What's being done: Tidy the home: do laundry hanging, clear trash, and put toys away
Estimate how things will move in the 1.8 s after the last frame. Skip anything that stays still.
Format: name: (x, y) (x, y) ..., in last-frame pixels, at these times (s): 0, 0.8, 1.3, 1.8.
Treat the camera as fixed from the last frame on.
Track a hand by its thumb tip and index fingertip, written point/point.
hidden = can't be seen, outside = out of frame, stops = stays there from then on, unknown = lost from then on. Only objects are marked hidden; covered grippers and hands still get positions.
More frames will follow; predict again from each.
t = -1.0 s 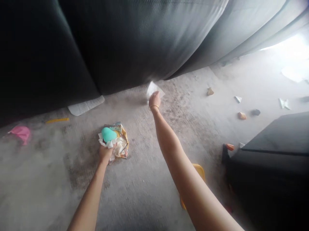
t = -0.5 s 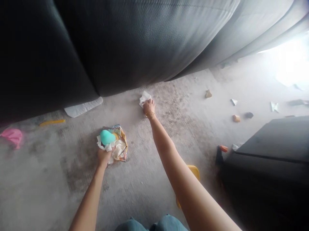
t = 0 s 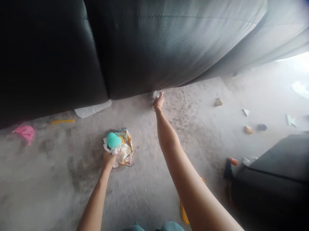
bundle of wrappers and tissues with a teal piece: (119, 147) (119, 145) (108, 156) (17, 209)
crumpled white tissue: (156, 96) (152, 110) (113, 124) (52, 147)
left hand: (120, 149)/(115, 146) (119, 148)/(114, 145) (109, 156)/(105, 153) (14, 212)/(11, 211)
right hand: (156, 97)/(158, 92) (155, 113)/(153, 111) unknown

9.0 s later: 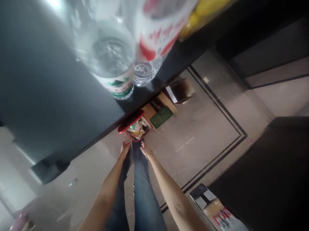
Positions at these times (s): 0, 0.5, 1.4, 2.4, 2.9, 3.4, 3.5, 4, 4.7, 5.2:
small black stool: hidden (14, 167) (30, 154) (82, 137) (78, 127) (78, 127) (78, 127) (78, 127) (78, 127) hidden
small blue dotted cup: (72, 183) (72, 183) (72, 183) (52, 156) (41, 141) (37, 148) (34, 145) outside outside outside
small white scoop: hidden (76, 102) (76, 102) hidden hidden (93, 100) (89, 112) (15, 150) outside hidden
right hand: (139, 148)/(139, 143) (105, 198)/(102, 198) (28, 173)/(29, 173) (62, 132)/(64, 128) unknown

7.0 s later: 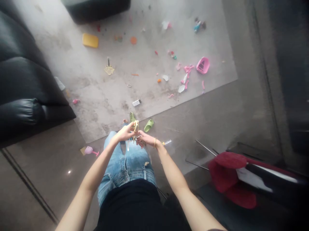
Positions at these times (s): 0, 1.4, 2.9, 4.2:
small blue dotted cup: (131, 133) (101, 63) outside outside
yellow toy glasses: (136, 130) (121, 66) outside outside
left hand: (138, 134)/(139, 125) (106, 47)/(108, 52) outside outside
right hand: (136, 141)/(135, 136) (115, 59)/(116, 64) outside outside

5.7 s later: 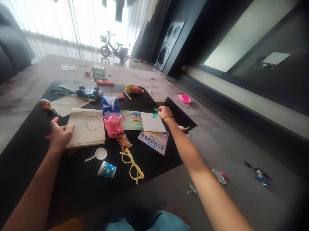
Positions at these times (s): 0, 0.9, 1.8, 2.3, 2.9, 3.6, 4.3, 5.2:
spiral sketch pad: (86, 127) (86, 128) (86, 128) (86, 128) (86, 128) (86, 128) (88, 126) (97, 139)
blue picture book: (141, 121) (139, 119) (154, 133) (159, 142) (143, 119) (153, 114) (125, 113) (90, 128)
lilac picture book: (154, 141) (154, 141) (167, 143) (157, 159) hidden hidden hidden hidden
left hand: (75, 127)/(61, 119) (126, 124)/(129, 114) (156, 138)/(148, 117) unknown
right hand: (161, 111)/(159, 110) (145, 124)/(142, 122) (158, 150)/(155, 148) (168, 142)/(167, 141) (163, 126)/(163, 123) (153, 119)/(155, 116) (132, 104)/(129, 102) (87, 115)/(85, 114)

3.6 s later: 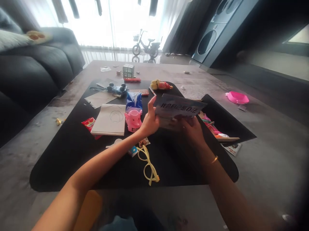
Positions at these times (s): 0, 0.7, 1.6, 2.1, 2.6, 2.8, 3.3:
spiral sketch pad: (110, 119) (111, 118) (117, 130) stops
blue picture book: (178, 110) (144, 107) (113, 120) stops
blue toy car: (116, 90) (116, 90) (116, 90) (108, 84) (106, 79) (104, 76) (104, 76)
left hand: (158, 116)/(154, 95) (111, 131)/(122, 125) (92, 116)/(90, 102) (80, 104)/(76, 102) (85, 106)/(82, 104) (87, 107)/(84, 105) (84, 107)/(82, 104)
right hand: (178, 117)/(181, 114) (154, 99)/(151, 96) (112, 108)/(111, 107) (114, 90)/(116, 85) unknown

